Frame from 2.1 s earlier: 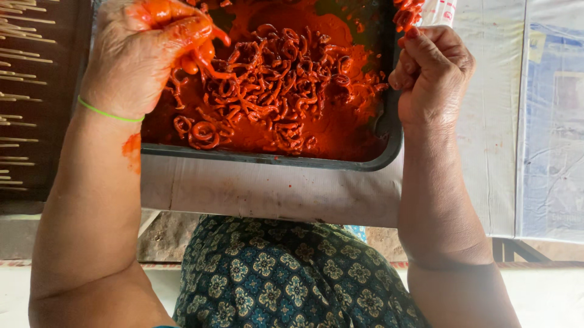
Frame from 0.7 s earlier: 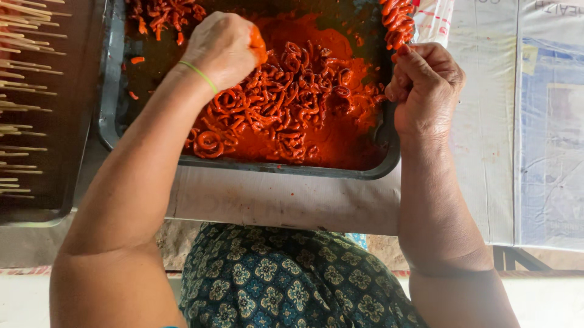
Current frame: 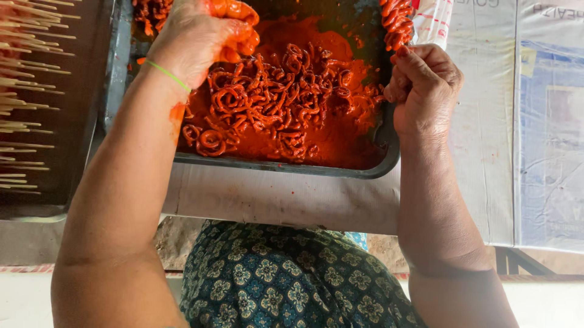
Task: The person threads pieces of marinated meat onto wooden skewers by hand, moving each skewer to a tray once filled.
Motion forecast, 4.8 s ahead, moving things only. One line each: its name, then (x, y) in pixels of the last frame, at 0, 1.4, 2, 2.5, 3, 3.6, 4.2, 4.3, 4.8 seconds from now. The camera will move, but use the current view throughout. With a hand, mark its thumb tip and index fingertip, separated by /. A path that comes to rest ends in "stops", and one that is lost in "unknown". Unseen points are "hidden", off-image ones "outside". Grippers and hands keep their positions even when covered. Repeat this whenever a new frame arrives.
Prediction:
wooden skewer with marinated meat: (397, 16) (305, 53) (308, 49) (314, 46) (313, 48) (381, 26) (389, 23) (392, 23) (397, 25)
red marinated meat strand: (239, 44) (240, 32) (259, 24) (280, 24) (280, 20) hidden hidden hidden hidden
red marinated meat strand: hidden hidden hidden hidden hidden (239, 58) (234, 60) (235, 55) (216, 59)
left hand: (242, 31)/(245, 24) (234, 10)/outside (246, 8)/outside (275, 23)/(283, 10) (284, 39)/(284, 7) (226, 52)/(230, 52) (231, 41)/(236, 37) (229, 37)/(233, 30) (214, 32)/(215, 31)
right hand: (403, 50)/(405, 61) (354, 79)/(357, 82) (354, 79)/(357, 83) (355, 79)/(358, 82) (353, 81)/(356, 86) (395, 58)/(396, 65) (402, 56)/(404, 65) (404, 55)/(405, 64) (407, 50)/(410, 63)

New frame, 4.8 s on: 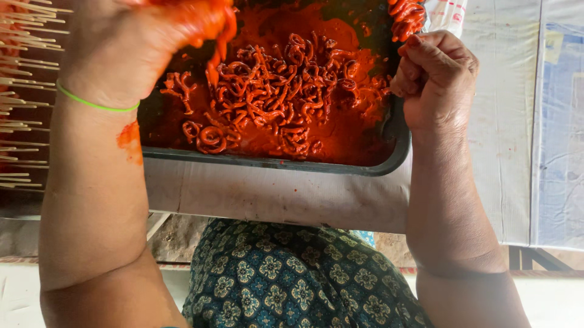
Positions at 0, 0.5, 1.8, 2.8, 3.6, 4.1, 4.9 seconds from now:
wooden skewer with marinated meat: (406, 14) (404, 14) (399, 9) outside (336, 19) (332, 26) (312, 42)
red marinated meat strand: (219, 50) (257, 55) hidden hidden hidden hidden hidden
long red marinated meat strand: hidden hidden (292, 46) (248, 24) (246, 31) stops
left hand: (217, 22)/(218, 21) (250, 44)/(240, 43) (287, 47)/(290, 45) (227, 2)/outside (244, 21)/(247, 7) outside outside
right hand: (417, 39)/(419, 54) (415, 43)/(417, 54) (411, 42)/(413, 55) (407, 47)/(409, 57) (377, 69)/(379, 70) (377, 71)/(376, 71) (364, 76)/(364, 78)

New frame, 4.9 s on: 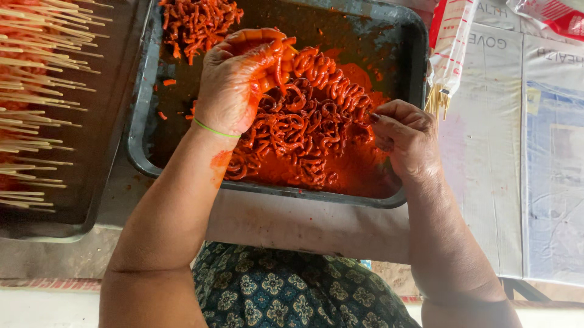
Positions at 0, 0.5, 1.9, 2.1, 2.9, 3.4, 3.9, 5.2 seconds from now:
wooden skewer with marinated meat: (332, 82) (332, 82) (356, 72) (360, 73) (343, 83) (342, 83) (350, 76) (329, 79)
long red marinated meat strand: (281, 71) (278, 66) (303, 71) (304, 68) (295, 63) (298, 66) (305, 66) (291, 59)
left hand: (272, 45)/(278, 35) (270, 47)/(274, 37) (294, 68)/(302, 53) (292, 66)/(299, 55) (280, 55)/(284, 45) (292, 61)/(298, 52) (297, 68)/(304, 56) (284, 54)/(284, 39)
right hand: (378, 115)/(378, 116) (376, 117)/(376, 118) (394, 112)/(392, 111) (398, 111)/(397, 111) (392, 113)/(394, 108) (386, 114)/(391, 111) (390, 112)/(395, 107) (376, 114)/(377, 111)

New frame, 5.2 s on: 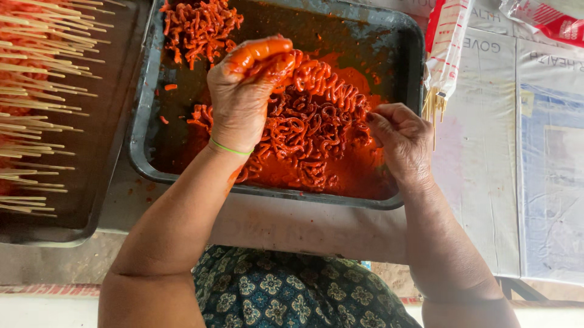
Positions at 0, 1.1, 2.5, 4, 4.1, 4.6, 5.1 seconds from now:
long red marinated meat strand: (290, 66) (285, 68) (294, 68) (287, 68) (288, 69) (293, 57) (290, 53)
left hand: (284, 60)/(283, 46) (275, 56)/(281, 48) (287, 58)/(289, 48) (276, 71)/(288, 72) (277, 71)/(290, 69) (288, 83)/(296, 73) (268, 47)/(284, 42)
right hand: (373, 117)/(374, 115) (386, 112)/(387, 111) (370, 118)/(368, 116) (364, 118)/(363, 117) (364, 118)/(362, 116) (367, 118)/(367, 116) (381, 115)/(383, 110)

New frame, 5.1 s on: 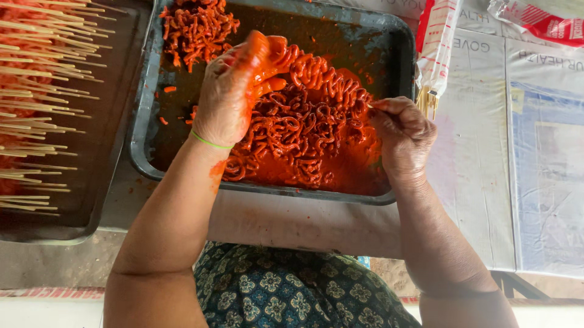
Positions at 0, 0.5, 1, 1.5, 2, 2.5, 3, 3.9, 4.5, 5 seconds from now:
wooden skewer with marinated meat: (324, 78) (321, 83) (324, 78) (329, 81) (317, 83) (329, 76) (336, 101) (140, 14) outside outside
left hand: (261, 51)/(277, 46) (290, 75)/(290, 64) (275, 66)/(284, 57) (288, 76)/(298, 69) (281, 76)/(294, 77) (251, 68)/(254, 67) (312, 78)/(318, 74) outside outside outside
right hand: (374, 115)/(376, 110) (367, 116)/(370, 114) (367, 115)/(367, 115) (368, 115)/(368, 115) (359, 119)/(359, 120) (374, 121)/(373, 119) (383, 126)/(383, 121) (263, 85)/(253, 78) (85, 25)/(76, 26) (56, 25)/(51, 29)

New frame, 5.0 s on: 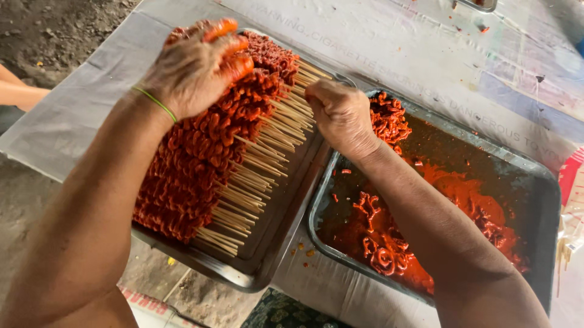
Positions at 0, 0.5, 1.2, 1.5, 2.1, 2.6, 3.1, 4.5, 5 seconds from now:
bare wooden skewer: hidden hidden hidden hidden hidden hidden (532, 226) outside outside
left hand: (249, 66)/(239, 41) (258, 88)/(255, 48) (260, 74)/(251, 42) (256, 61)/(246, 33) (229, 56)/(222, 25) (306, 204)/(301, 186) (321, 228)/(316, 215) (314, 226)/(322, 215) (308, 224)/(316, 211)
right hand: (313, 94)/(309, 96) (316, 78)/(314, 78) (318, 87)/(311, 89) (314, 88)/(304, 83) (449, 154)/(449, 138) (571, 272)/(576, 260) (534, 276)/(541, 267) outside outside

